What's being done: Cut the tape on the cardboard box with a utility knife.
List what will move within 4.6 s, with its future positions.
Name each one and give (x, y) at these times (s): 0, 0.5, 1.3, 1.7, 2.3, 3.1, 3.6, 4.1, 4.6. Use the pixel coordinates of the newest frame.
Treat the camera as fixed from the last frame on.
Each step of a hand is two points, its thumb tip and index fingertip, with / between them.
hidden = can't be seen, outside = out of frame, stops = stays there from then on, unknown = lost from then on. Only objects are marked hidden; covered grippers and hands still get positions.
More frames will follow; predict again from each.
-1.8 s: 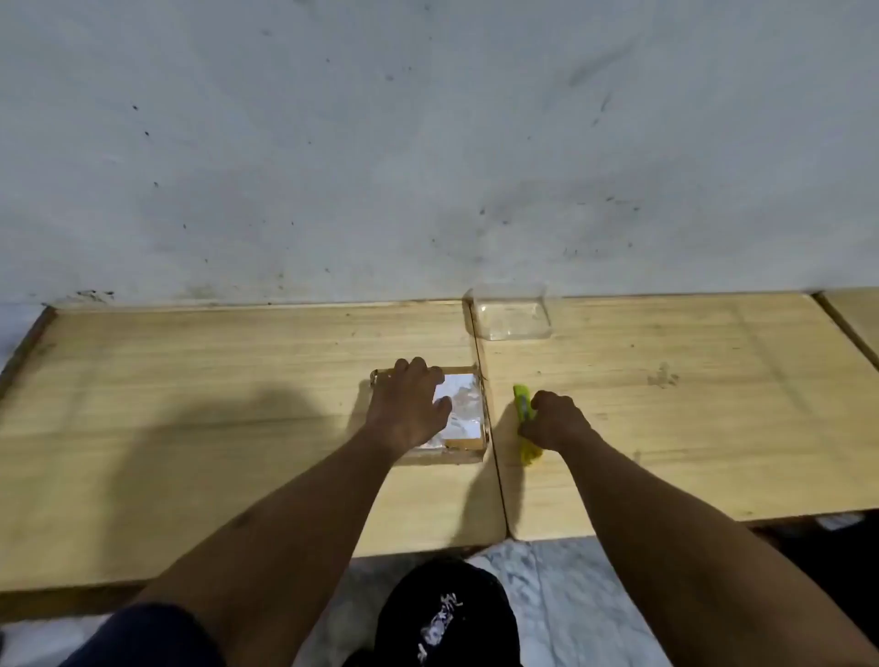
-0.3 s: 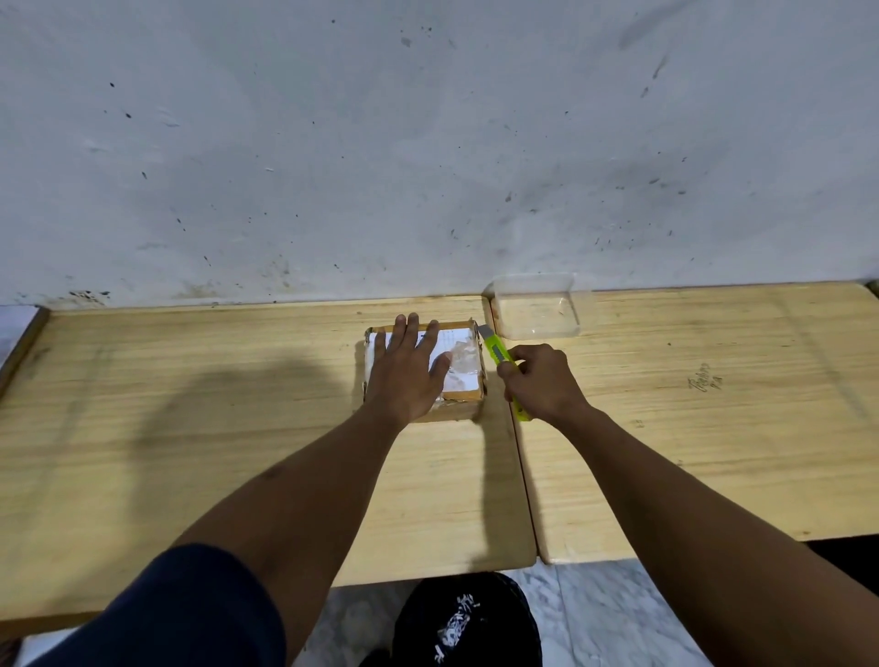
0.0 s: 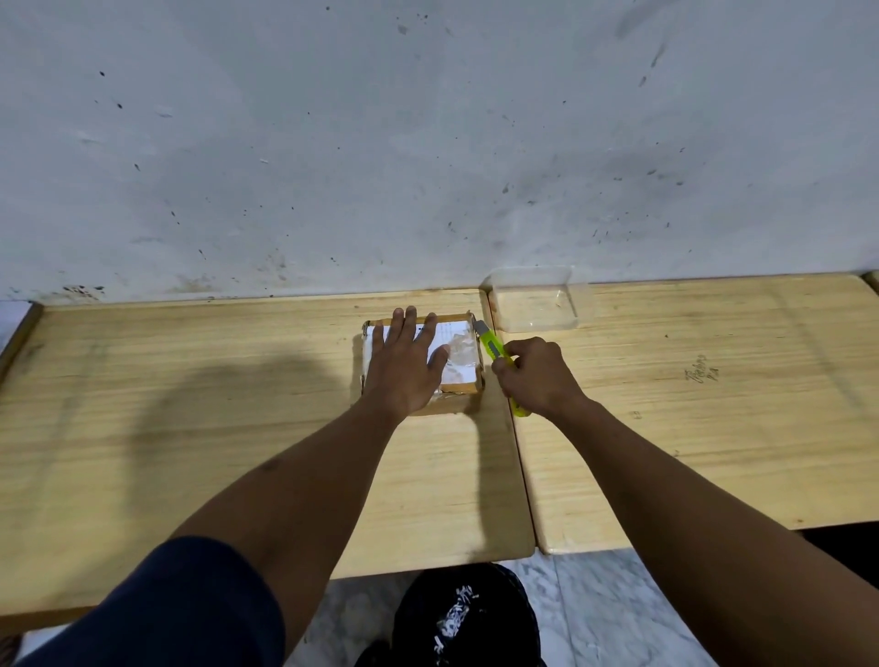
yellow-green utility knife: (501, 366) (495, 368) (499, 364) (502, 400) (555, 362) (506, 375) (495, 371) (492, 349) (486, 393)
left hand: (442, 344)/(428, 312) (442, 344)/(429, 313) (444, 342)/(432, 310) (444, 341)/(432, 310) (441, 352)/(450, 318) (426, 346)/(420, 319) (436, 338)/(434, 312) (442, 328)/(430, 302) (440, 327)/(429, 297)
right hand: (501, 358)/(501, 370) (490, 361)/(493, 369) (493, 365)/(495, 361) (496, 400)/(501, 401) (543, 349)/(540, 361) (509, 373)/(494, 338) (494, 364)/(480, 332) (490, 345)/(472, 318) (481, 391)/(468, 390)

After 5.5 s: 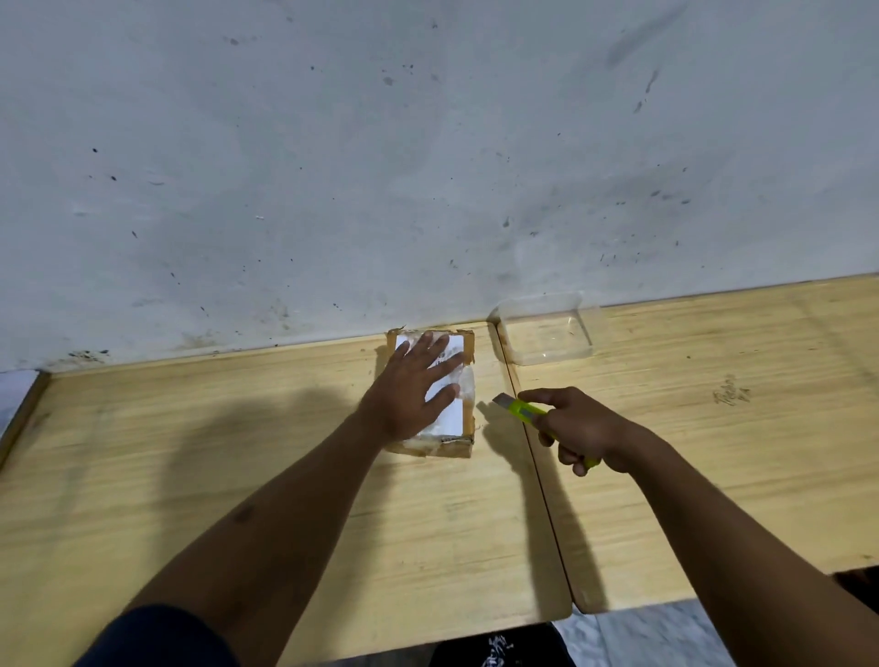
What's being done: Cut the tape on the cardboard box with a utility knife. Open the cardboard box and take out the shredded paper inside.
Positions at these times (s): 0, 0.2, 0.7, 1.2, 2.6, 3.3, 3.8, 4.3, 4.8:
cardboard box with white label: (430, 392) (422, 393) (419, 407) (410, 406) (410, 405) (409, 404) (411, 409) (414, 408) (388, 401)
yellow-green utility knife: (545, 426) (540, 421) (532, 417) (505, 421) (493, 436) (513, 467) (547, 454) (542, 486) (542, 486)
left hand: (454, 385)/(458, 352) (446, 380)/(436, 353) (458, 416)/(460, 368) (444, 381)/(421, 348) (440, 381)/(418, 349) (439, 380)/(418, 347) (446, 392)/(426, 355) (489, 448)/(441, 362) (332, 424)/(295, 391)
right hand: (543, 417)/(518, 390) (538, 411)/(515, 382) (534, 407)/(518, 369) (506, 413)/(492, 373) (493, 424)/(476, 382) (511, 450)/(491, 428) (544, 444)/(530, 425) (516, 401)/(517, 391) (414, 470)/(407, 438)

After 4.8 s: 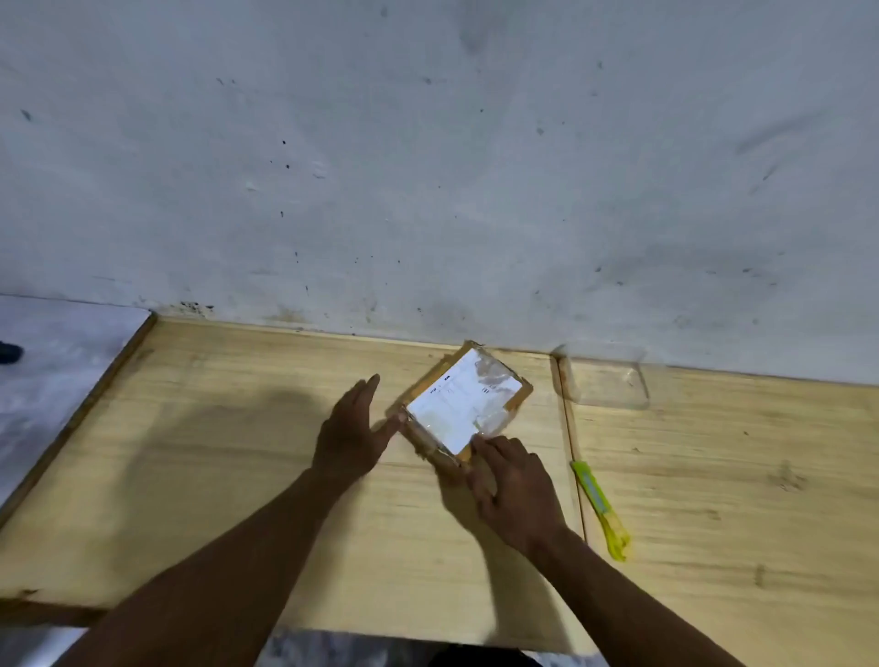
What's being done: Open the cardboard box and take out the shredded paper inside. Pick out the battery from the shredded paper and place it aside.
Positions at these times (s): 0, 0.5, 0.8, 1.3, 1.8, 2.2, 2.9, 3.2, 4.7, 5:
cardboard box with white label: (460, 406) (465, 409) (468, 416) (470, 401) (468, 372) (468, 369) (468, 369) (463, 371) (462, 379) (462, 379)
white shredded paper: hidden hidden (466, 410) (466, 410) (466, 410) (466, 410) (450, 369) (447, 350) (473, 515) (496, 515)
left hand: (406, 415)/(375, 378) (404, 364)/(431, 384) (396, 362)/(442, 376) (431, 364)/(422, 344) (435, 333)/(424, 311) (431, 328)/(423, 308) (426, 330)/(423, 311) (416, 319)/(419, 313) (417, 498)/(409, 460) (479, 497)/(470, 467)
right hand: (476, 474)/(472, 444) (496, 447)/(506, 381) (512, 397)/(524, 368) (507, 374)/(518, 343) (484, 362)/(516, 315) (487, 356)/(493, 330) (461, 391)/(451, 360) (446, 379)/(432, 323) (476, 560)/(481, 444) (529, 496)/(526, 461)

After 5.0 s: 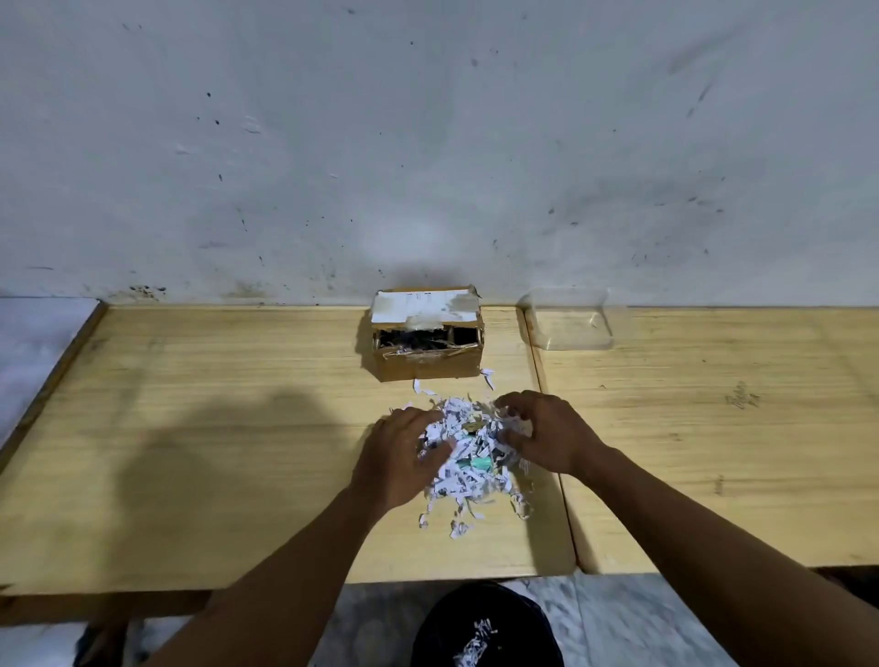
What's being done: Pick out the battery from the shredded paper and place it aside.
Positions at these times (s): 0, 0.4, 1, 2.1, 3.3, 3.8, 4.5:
white shredded paper: (466, 454) (452, 458) (446, 463) (426, 485) stops
bunch of green and brown batteries: (478, 454) (478, 454) (478, 454) (450, 449) (448, 447) (451, 418) (455, 403)
left hand: (450, 442)/(440, 416) (414, 435)/(411, 432) (426, 444)/(413, 428) (451, 459)/(405, 395) (409, 430)/(396, 406) (410, 431)/(397, 402) (410, 429)/(400, 396)
right hand: (500, 436)/(495, 405) (520, 441)/(511, 434) (516, 450)/(509, 432) (481, 448)/(474, 430) (452, 482)/(439, 445) (453, 438)/(455, 396) (457, 416)/(459, 394)

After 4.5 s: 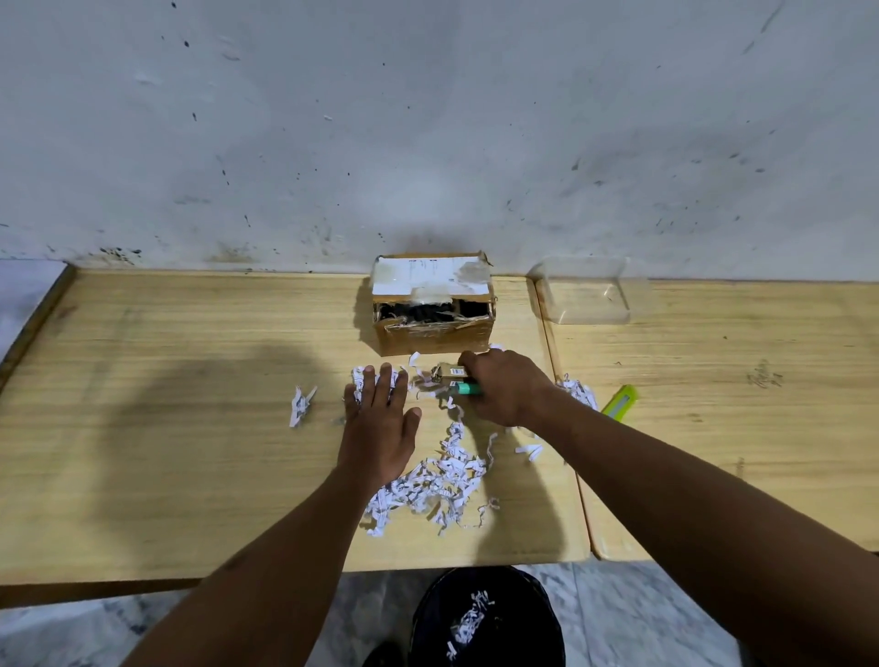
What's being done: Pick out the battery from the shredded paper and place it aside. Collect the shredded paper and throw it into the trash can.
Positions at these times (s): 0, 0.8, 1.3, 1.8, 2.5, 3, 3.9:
yellow-green utility knife: (615, 408) (615, 408) (615, 408) (615, 408) (619, 420) (651, 427) (653, 426)
white shredded paper: (433, 474) (433, 474) (433, 474) (433, 474) (433, 474) (433, 474) (446, 458)
bunch of green and brown batteries: (464, 381) (524, 358) (710, 387) (697, 387) (712, 406) stops
left hand: (414, 408)/(402, 372) (436, 408)/(422, 389) (455, 414)/(444, 385) (455, 416)/(445, 385) (447, 401)/(443, 373) (388, 394)/(383, 369) (425, 391)/(420, 361)
right hand: (465, 394)/(468, 371) (519, 374)/(514, 331) (707, 397)/(726, 383) (671, 391)/(734, 373) (623, 395)/(637, 388) (625, 399)/(638, 383) (504, 364)/(496, 341)

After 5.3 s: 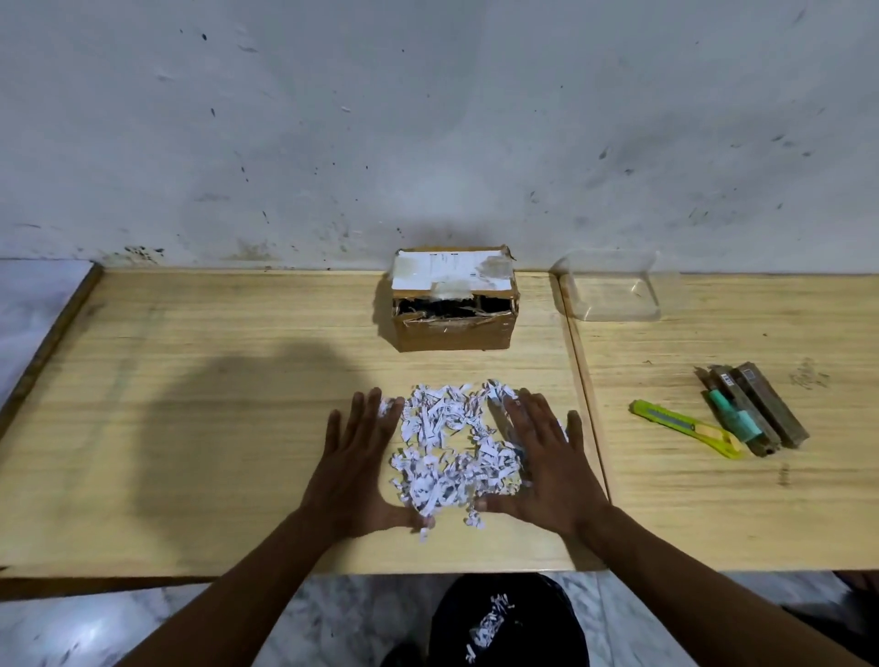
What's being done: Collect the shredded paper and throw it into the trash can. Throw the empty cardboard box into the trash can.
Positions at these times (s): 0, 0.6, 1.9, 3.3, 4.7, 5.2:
white shredded paper: (453, 451) (458, 436) (572, 623) (531, 655) (495, 609) (495, 609)
left hand: (433, 526)/(397, 402) (457, 490)/(447, 381) (566, 664)/(566, 635) outside/(522, 659) (411, 281)/(408, 274) (425, 267)/(411, 260)
right hand: (476, 503)/(507, 394) (463, 496)/(468, 388) (581, 660)/(591, 650) outside (479, 288)/(522, 244) (467, 272)/(507, 241)

